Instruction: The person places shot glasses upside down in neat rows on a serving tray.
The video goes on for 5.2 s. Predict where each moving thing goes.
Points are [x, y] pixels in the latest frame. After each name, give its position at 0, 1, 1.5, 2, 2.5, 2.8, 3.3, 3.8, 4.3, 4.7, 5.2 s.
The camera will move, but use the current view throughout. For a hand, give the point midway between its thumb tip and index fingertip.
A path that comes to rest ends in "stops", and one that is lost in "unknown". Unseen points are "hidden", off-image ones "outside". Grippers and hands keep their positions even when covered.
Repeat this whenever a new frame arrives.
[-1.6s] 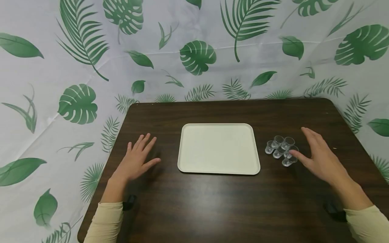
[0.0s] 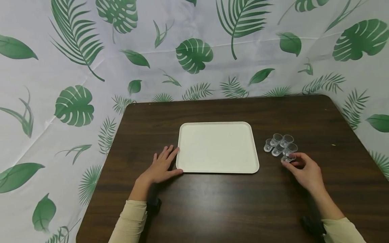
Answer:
clear shot glass: [288, 158] [265, 149] [219, 141] [189, 141] [183, 145] stops
right hand: [289, 158] [267, 152] [221, 140] [193, 139] [185, 142] [183, 143] [182, 142] [190, 142] [240, 136] [293, 143] [295, 149]

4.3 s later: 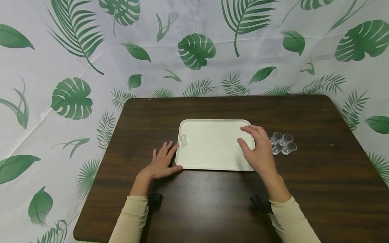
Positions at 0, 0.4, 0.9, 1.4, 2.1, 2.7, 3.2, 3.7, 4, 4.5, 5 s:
clear shot glass: [289, 148] [289, 148] [289, 148] [289, 149] [290, 148] [292, 147] [289, 133] [243, 125] [219, 133] [196, 141] [190, 141]
right hand: [242, 134] [295, 142] [295, 148] [289, 149] [290, 149] [293, 149] [290, 134] [246, 125] [222, 132] [202, 139] [193, 142]

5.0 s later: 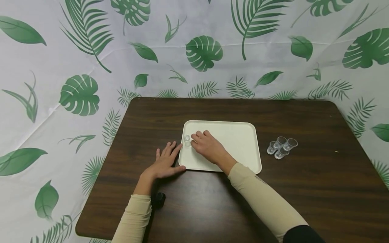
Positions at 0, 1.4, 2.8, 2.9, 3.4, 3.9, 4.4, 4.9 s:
right hand: [197, 143] [197, 144] [304, 141] [303, 142] [294, 145] [292, 146] [292, 145] [296, 145]

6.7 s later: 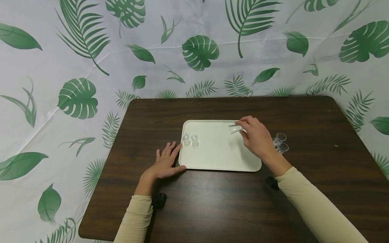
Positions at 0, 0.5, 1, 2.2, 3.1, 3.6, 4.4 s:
clear shot glass: [236, 128] [216, 135] [207, 141] [201, 141] stops
right hand: [240, 128] [222, 132] [212, 138] [203, 143] [204, 145] [207, 143] [271, 136]

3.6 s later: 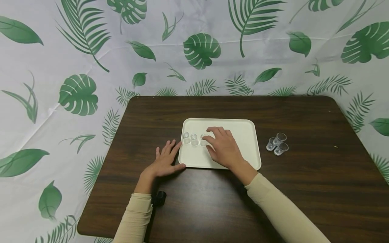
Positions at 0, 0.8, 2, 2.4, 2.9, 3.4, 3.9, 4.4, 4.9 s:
clear shot glass: [281, 148] hidden [280, 149] [280, 150] [280, 149] [281, 149] [287, 147] [296, 143] [287, 131]
right hand: [208, 142] [271, 136] [280, 151] [280, 151] [281, 150] [281, 150] [286, 149] [295, 145] [290, 132]

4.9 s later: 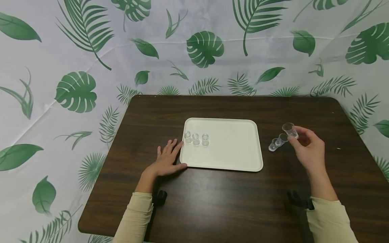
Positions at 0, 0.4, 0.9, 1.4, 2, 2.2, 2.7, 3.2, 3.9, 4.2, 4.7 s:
clear shot glass: [291, 131] [272, 125] [242, 130] [224, 138] [216, 141] stops
right hand: [293, 132] [275, 126] [245, 131] [228, 136] [219, 140] [217, 141] [215, 143] [215, 144] [214, 146] [219, 145] [272, 133]

